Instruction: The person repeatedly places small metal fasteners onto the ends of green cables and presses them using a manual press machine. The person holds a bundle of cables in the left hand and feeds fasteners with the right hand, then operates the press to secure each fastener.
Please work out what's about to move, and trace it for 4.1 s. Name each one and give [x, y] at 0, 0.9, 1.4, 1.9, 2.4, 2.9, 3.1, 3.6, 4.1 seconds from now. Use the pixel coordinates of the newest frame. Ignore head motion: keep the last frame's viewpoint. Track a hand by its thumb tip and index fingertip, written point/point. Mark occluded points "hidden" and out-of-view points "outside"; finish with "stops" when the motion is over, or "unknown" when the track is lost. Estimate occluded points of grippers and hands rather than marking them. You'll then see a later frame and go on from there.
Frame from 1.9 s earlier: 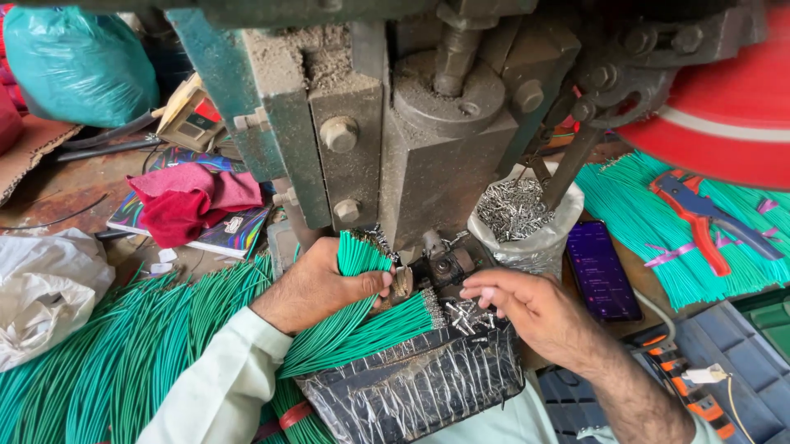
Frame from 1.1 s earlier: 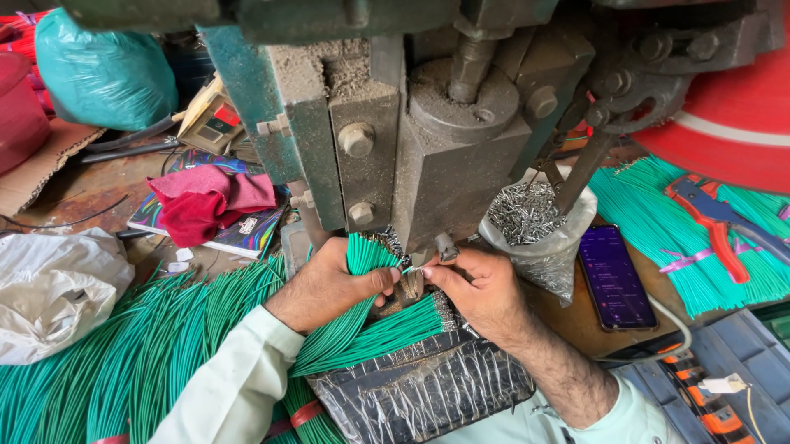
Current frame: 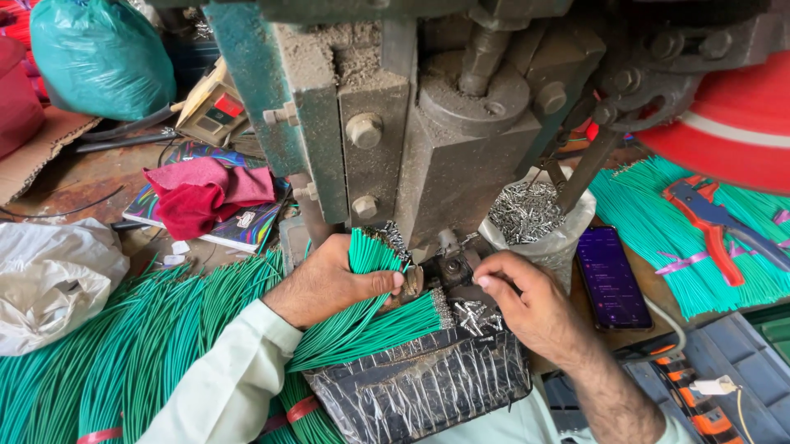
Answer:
small metal fastener: hidden hidden hidden hidden hidden [420, 267] [414, 266] [426, 282] hidden
right hand: [479, 283]/[474, 276] [428, 269]/[425, 265] [478, 300]/[475, 294] [479, 264]/[466, 261] [482, 294]/[479, 287] [435, 267]/[429, 263] [430, 268]/[427, 267] [441, 288]/[433, 275] [475, 297]/[474, 290]

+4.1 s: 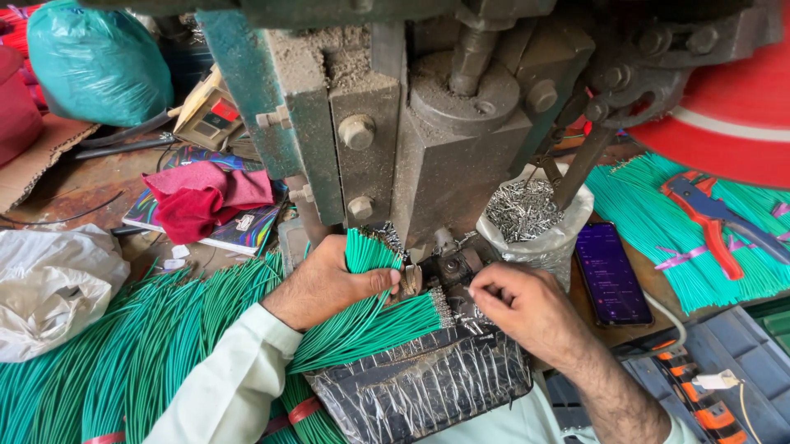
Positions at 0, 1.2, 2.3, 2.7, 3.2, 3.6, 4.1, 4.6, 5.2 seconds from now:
small metal fastener: hidden hidden [419, 266] [432, 285] hidden hidden hidden hidden hidden
small metal fastener: hidden hidden hidden hidden hidden [446, 259] [418, 267] [440, 292] hidden
right hand: [477, 297]/[476, 290] [435, 275]/[429, 268] [432, 270]/[430, 269] [447, 287]/[436, 275] [480, 311]/[478, 304] [463, 267]/[454, 257] [432, 270]/[431, 269] [456, 290]/[447, 282] [466, 273]/[457, 263]

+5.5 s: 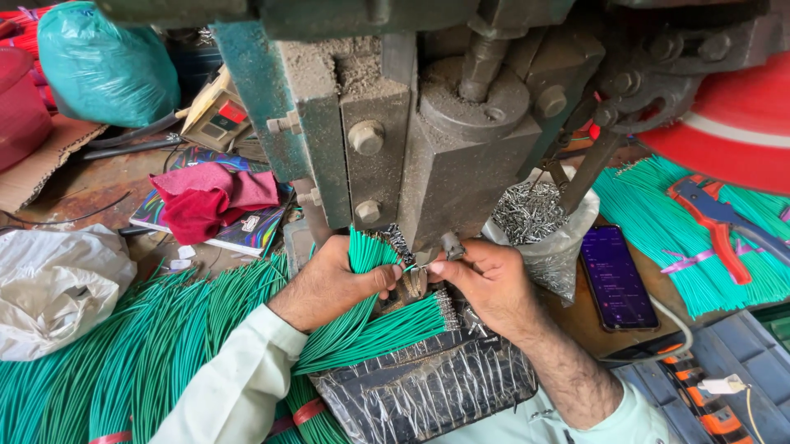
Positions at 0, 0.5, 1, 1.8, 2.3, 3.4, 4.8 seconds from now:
small metal fastener: hidden hidden [483, 308] [419, 268] [442, 292] hidden hidden
right hand: [440, 268]/[434, 266] [434, 273]/[429, 268] [490, 301]/[486, 293] [433, 269]/[432, 269] [458, 292]/[448, 283] [433, 268]/[432, 266] [435, 269]/[432, 269]

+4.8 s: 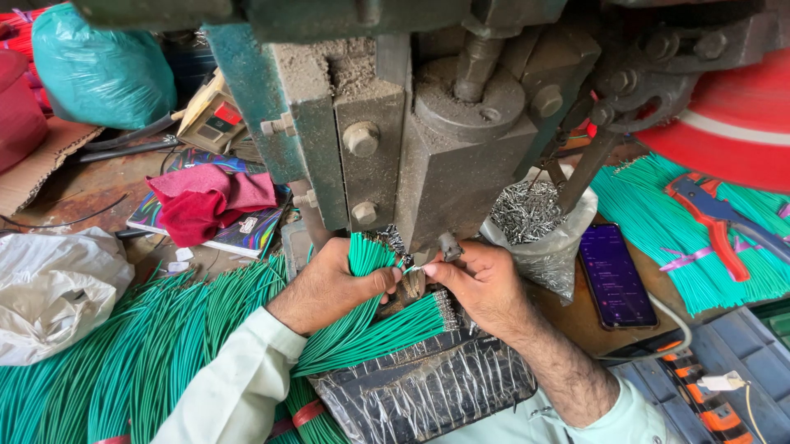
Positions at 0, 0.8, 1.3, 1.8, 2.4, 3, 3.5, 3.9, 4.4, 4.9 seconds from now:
small metal fastener: hidden hidden [438, 260] [415, 269] [413, 266] hidden hidden hidden hidden hidden
small metal fastener: hidden hidden hidden hidden hidden hidden hidden hidden [477, 323] [423, 266]
right hand: [431, 270]/[429, 270] [482, 310]/[481, 301] [455, 265]/[448, 261] [431, 266]/[428, 267] [430, 269]/[422, 265] [474, 292]/[467, 286] [432, 267]/[424, 259] [430, 266]/[422, 259] [483, 320]/[481, 312] [441, 270]/[431, 263]

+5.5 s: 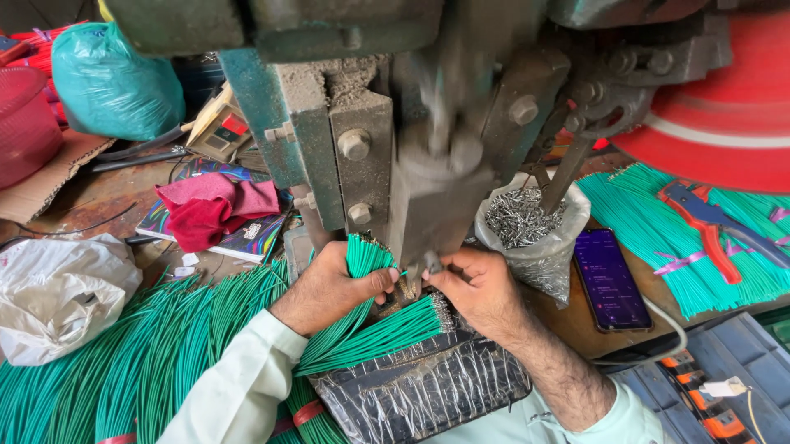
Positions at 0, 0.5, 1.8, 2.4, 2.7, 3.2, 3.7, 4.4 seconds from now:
small metal fastener: hidden hidden hidden hidden hidden [496, 327] [429, 264] [414, 271]
right hand: [429, 276]/[421, 268] [479, 315]/[483, 313] [474, 324]/[472, 316] [432, 270]/[424, 265] [428, 273]/[425, 267] [493, 324]/[489, 312] [446, 273]/[433, 266] [428, 278]/[422, 269]

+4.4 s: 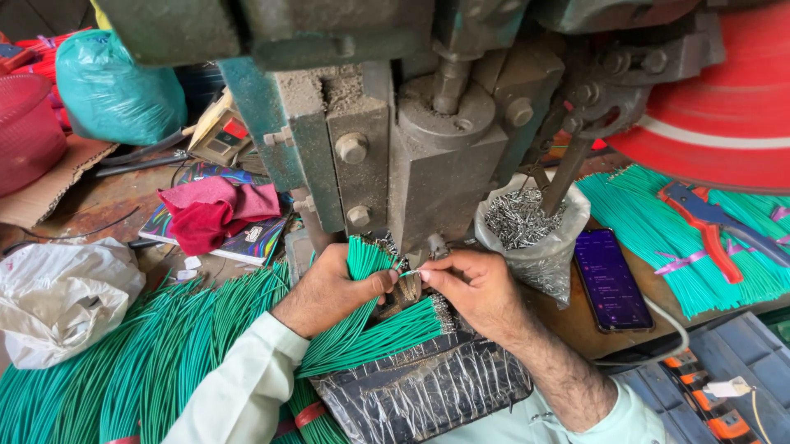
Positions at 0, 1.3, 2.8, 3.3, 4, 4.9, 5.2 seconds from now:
small metal fastener: hidden hidden hidden hidden hidden [470, 307] [442, 270]
handful of metal fasteners: hidden hidden [531, 212] [471, 323] stops
right hand: [428, 279]/[422, 270] [459, 268]/[452, 261] [535, 216]/[527, 208] [486, 321]/[477, 316] [428, 274]/[424, 272] [478, 316]/[480, 307] [460, 276]/[449, 266]

